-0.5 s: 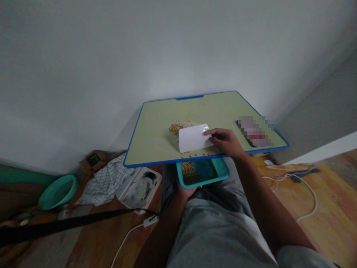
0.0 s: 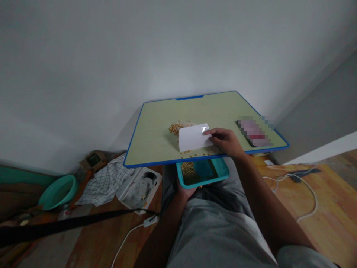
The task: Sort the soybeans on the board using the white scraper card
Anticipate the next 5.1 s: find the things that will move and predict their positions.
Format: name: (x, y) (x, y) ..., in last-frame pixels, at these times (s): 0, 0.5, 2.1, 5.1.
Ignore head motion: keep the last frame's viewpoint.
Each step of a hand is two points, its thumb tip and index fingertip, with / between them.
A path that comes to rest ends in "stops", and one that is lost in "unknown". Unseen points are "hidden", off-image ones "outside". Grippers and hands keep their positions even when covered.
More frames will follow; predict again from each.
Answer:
white scraper card: (195, 138) (195, 136) (196, 140) (215, 139)
right hand: (209, 140)/(204, 136) (209, 139)/(204, 135) (209, 140)/(205, 138) (231, 133)/(227, 131)

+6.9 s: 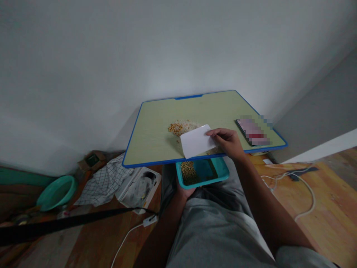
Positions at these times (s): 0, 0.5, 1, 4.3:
white scraper card: (197, 141) (202, 130) (202, 133) (199, 135)
right hand: (210, 135)/(207, 135) (216, 130)/(212, 129) (217, 131)/(212, 130) (212, 131)/(210, 133)

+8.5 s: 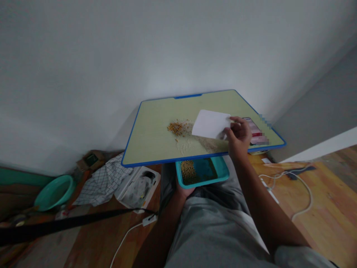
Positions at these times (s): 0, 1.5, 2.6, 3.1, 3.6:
white scraper card: (211, 124) (210, 141) (197, 146) (189, 149) (197, 148)
right hand: (224, 128)/(229, 120) (213, 150)/(212, 136) (203, 151)/(199, 140) (194, 155)/(190, 142) (201, 153)/(201, 141)

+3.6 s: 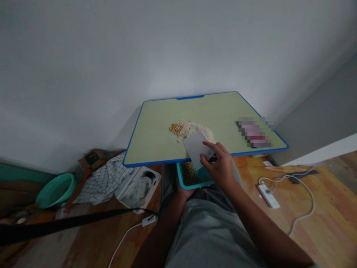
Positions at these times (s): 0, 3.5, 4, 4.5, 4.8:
white scraper card: (198, 150) (203, 142) (207, 138) (209, 139) (211, 135)
right hand: (202, 155)/(202, 143) (209, 146)/(207, 137) (213, 141)/(212, 133) (217, 143)/(214, 134) (219, 140)/(217, 131)

